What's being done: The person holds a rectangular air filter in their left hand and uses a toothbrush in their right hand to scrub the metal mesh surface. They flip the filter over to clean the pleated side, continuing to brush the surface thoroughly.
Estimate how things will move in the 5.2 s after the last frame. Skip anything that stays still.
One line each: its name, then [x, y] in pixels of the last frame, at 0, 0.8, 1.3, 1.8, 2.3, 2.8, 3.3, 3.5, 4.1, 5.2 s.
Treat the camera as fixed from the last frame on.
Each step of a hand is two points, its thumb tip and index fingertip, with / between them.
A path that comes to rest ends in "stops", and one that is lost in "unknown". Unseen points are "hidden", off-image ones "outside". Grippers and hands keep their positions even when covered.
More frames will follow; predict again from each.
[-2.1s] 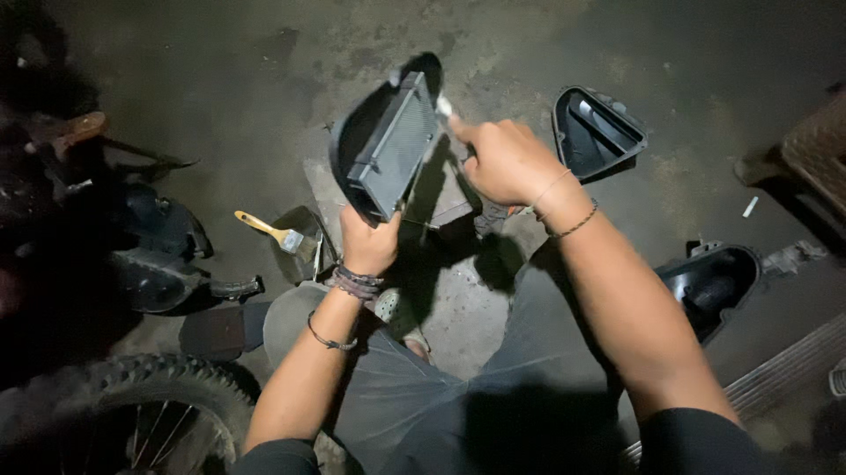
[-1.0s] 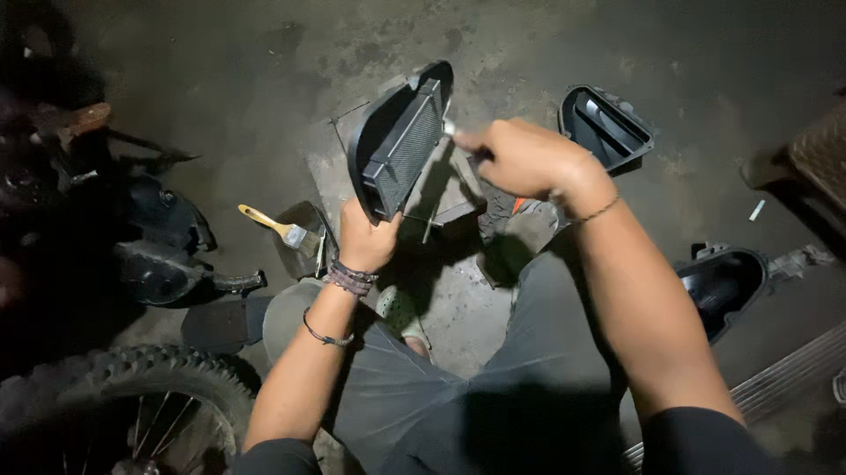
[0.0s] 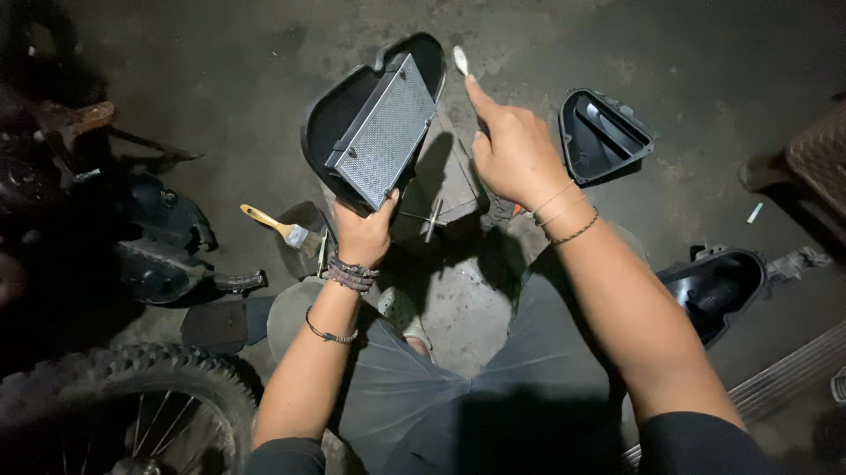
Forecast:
black air filter with metal mesh: [375, 125] [377, 131] [378, 125] [365, 128] [334, 123] [347, 128] [369, 132] [354, 123] [355, 122] [374, 123]
white and purple toothbrush: [468, 79] [438, 103] [474, 53] [463, 60] [489, 33] [482, 33] [432, 65] [468, 77] [449, 76] [438, 105]
left hand: [395, 190]/[385, 198] [402, 198]/[393, 192] [406, 189]/[392, 216] [395, 199]/[400, 206] [366, 187]/[343, 199] [359, 183]/[336, 151] [379, 184]/[355, 159] [371, 185]/[350, 169] [372, 180]/[350, 160] [391, 194]/[384, 190]
right hand: [487, 137]/[469, 76] [444, 167]/[439, 113] [478, 120]/[475, 56] [485, 130]/[464, 63] [503, 101]/[490, 35] [506, 95]/[483, 36] [453, 120]/[437, 67] [471, 109]/[462, 61] [462, 125]/[454, 70] [457, 172]/[438, 127]

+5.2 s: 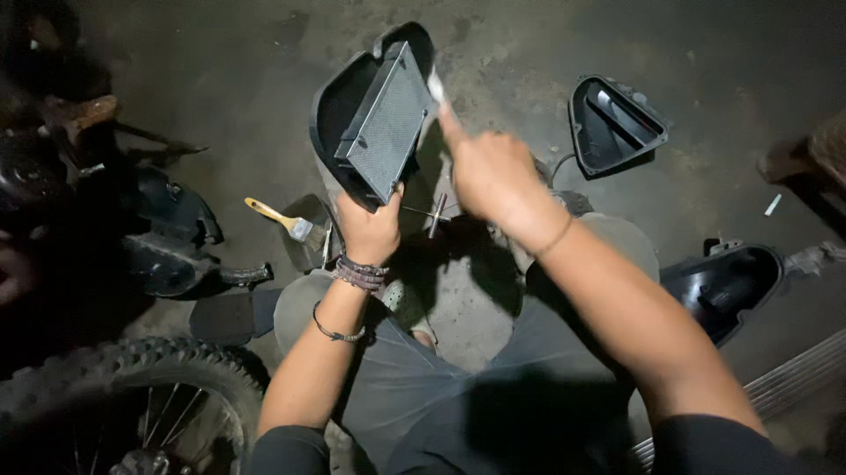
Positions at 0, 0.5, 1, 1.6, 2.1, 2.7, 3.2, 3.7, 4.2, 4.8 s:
black air filter with metal mesh: [377, 119] [388, 124] [390, 121] [394, 131] [395, 129] [392, 135] [373, 112] [354, 114] [385, 127] [393, 135]
white and purple toothbrush: [442, 100] [451, 96] [453, 105] [460, 105] [457, 130] [465, 117] [485, 48] [431, 119] [458, 106] [471, 117]
left hand: [395, 192]/[388, 187] [400, 197]/[391, 190] [396, 195]/[393, 194] [395, 201]/[387, 204] [391, 200]/[388, 193] [387, 191]/[381, 193] [384, 178]/[371, 180] [380, 187]/[364, 169] [384, 196]/[377, 181] [393, 192]/[388, 180]
right hand: [461, 170]/[442, 123] [470, 149]/[457, 106] [472, 158]/[459, 131] [487, 156]/[465, 122] [495, 182]/[471, 153] [507, 165]/[473, 138] [522, 126]/[487, 54] [473, 185]/[441, 133] [498, 164]/[467, 121] [514, 172]/[476, 135]

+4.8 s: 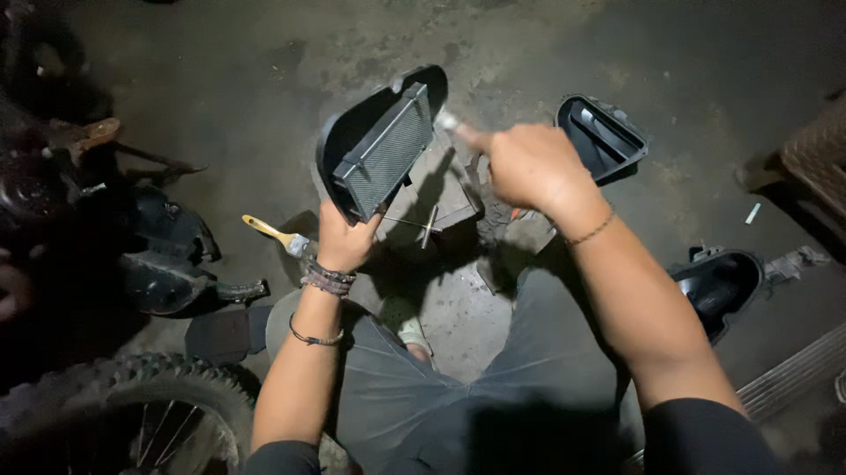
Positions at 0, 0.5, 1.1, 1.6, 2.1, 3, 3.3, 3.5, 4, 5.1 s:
black air filter with metal mesh: [382, 145] [389, 146] [375, 143] [388, 144] [390, 147] [374, 135] [362, 129] [354, 129] [352, 133] [359, 126]
white and purple toothbrush: [455, 127] [462, 115] [446, 126] [454, 127] [459, 125] [440, 126] [456, 76] [507, 29] [470, 48] [462, 90]
left hand: [383, 200]/[378, 188] [385, 197]/[386, 181] [375, 200]/[375, 188] [377, 210]/[378, 197] [376, 206]/[376, 201] [374, 196]/[371, 181] [370, 195]/[357, 178] [360, 229]/[375, 206] [363, 217]/[386, 196] [376, 211]/[384, 215]
right hand: [497, 177]/[460, 144] [504, 162]/[474, 131] [490, 166]/[455, 139] [497, 164]/[464, 143] [495, 167]/[468, 140] [489, 176]/[451, 149] [490, 142]/[460, 88] [526, 104]/[509, 35] [492, 125]/[474, 57] [483, 141]/[459, 102]

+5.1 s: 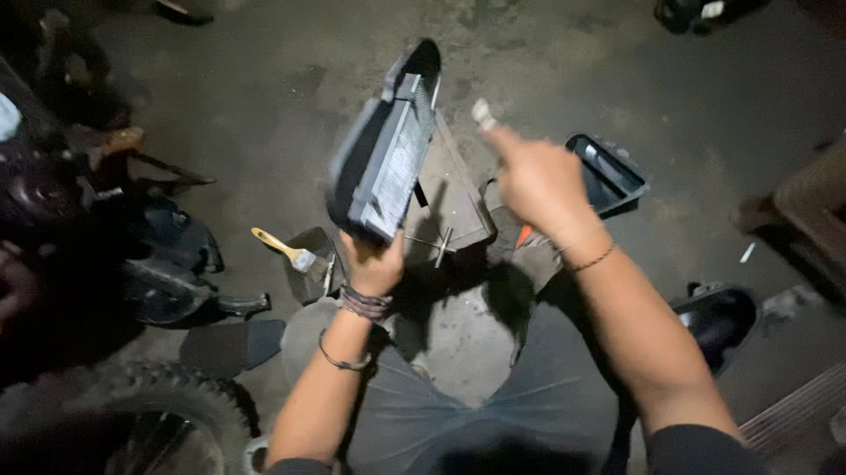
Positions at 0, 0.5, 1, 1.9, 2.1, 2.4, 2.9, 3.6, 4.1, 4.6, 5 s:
black air filter with metal mesh: [387, 150] [388, 149] [374, 152] [365, 146] [370, 151] [384, 154] [378, 150] [391, 167] [391, 164] [386, 160] [368, 157]
white and purple toothbrush: [489, 124] [516, 109] [454, 155] [500, 155] [464, 180] [447, 183] [460, 186] [430, 200] [455, 161] [450, 180] [432, 186]
left hand: [396, 231]/[404, 235] [411, 213]/[405, 207] [391, 208]/[381, 191] [378, 211]/[364, 192] [386, 203]/[371, 181] [402, 206]/[397, 196] [400, 216]/[393, 206] [416, 208]/[412, 207] [409, 213]/[402, 212] [407, 207]/[395, 218] [404, 193]/[393, 198]
right hand: [506, 171]/[485, 134] [518, 128]/[514, 97] [485, 207]/[457, 169] [509, 180]/[488, 154] [484, 205]/[459, 178] [454, 211]/[437, 179] [463, 203]/[454, 179] [430, 222]/[430, 198] [451, 177]/[454, 157] [450, 194]/[441, 173] [438, 209]/[427, 183]

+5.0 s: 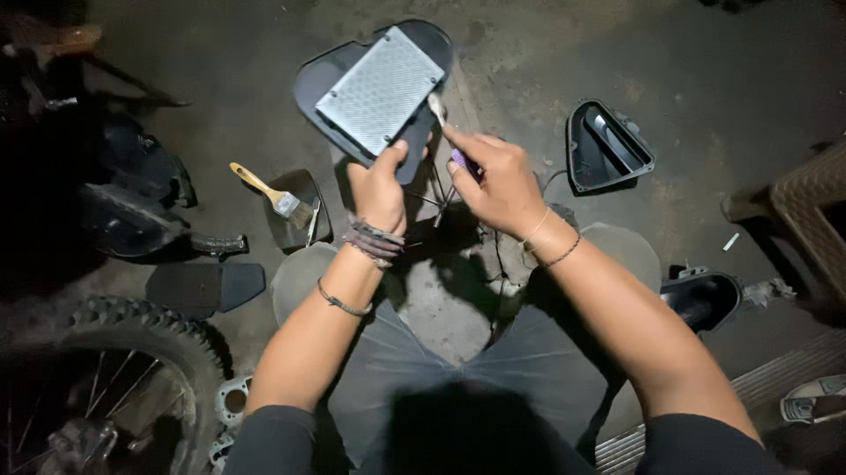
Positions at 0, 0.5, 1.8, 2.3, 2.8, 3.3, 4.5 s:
black air filter with metal mesh: [377, 95] [366, 85] [417, 97] [415, 97] [439, 108] [419, 107] [418, 104]
white and purple toothbrush: [449, 137] [485, 92] [521, 82] [535, 68] [527, 79] [517, 85] [511, 94]
left hand: [413, 143]/[399, 147] [390, 146]/[379, 125] [423, 179]/[421, 170] [416, 187]/[414, 180] [431, 176]/[421, 174] [415, 173]/[408, 170] [413, 167]/[393, 185]
right hand: [453, 165]/[444, 134] [502, 129]/[490, 102] [513, 93]/[516, 111] [541, 77]/[552, 118] [537, 88]/[543, 116] [521, 95]/[539, 114] [525, 114]/[511, 90]

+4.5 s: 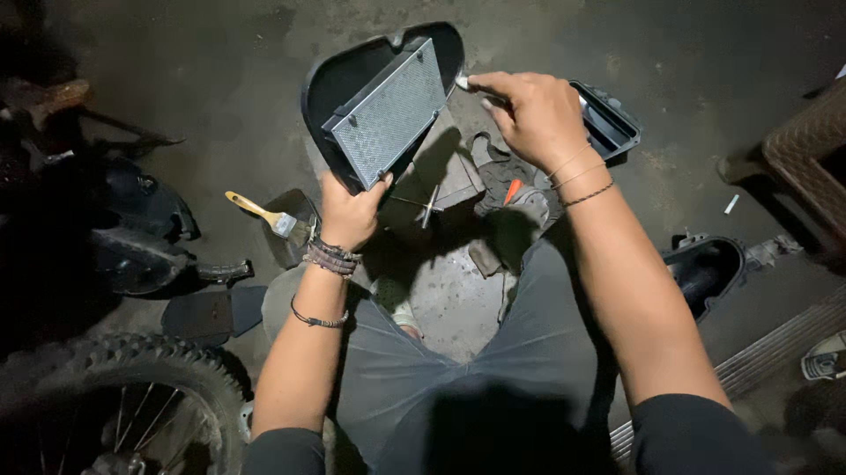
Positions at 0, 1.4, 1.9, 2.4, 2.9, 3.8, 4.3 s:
black air filter with metal mesh: [383, 110] [364, 108] [369, 105] [381, 103] [388, 103] [367, 96] [366, 100]
white and purple toothbrush: [473, 87] [455, 106] [445, 111] [432, 120] [442, 112] [503, 63] [446, 98]
left hand: [388, 171]/[371, 192] [360, 188]/[371, 176] [379, 175]/[370, 163] [391, 156]/[379, 177] [389, 167]/[386, 167] [369, 152]/[364, 142] [375, 161]/[351, 140]
right hand: [489, 104]/[472, 83] [472, 113]/[442, 105] [463, 122]/[442, 113] [462, 141]/[433, 128] [466, 125]/[442, 116] [514, 72]/[498, 54] [470, 122]/[439, 96]

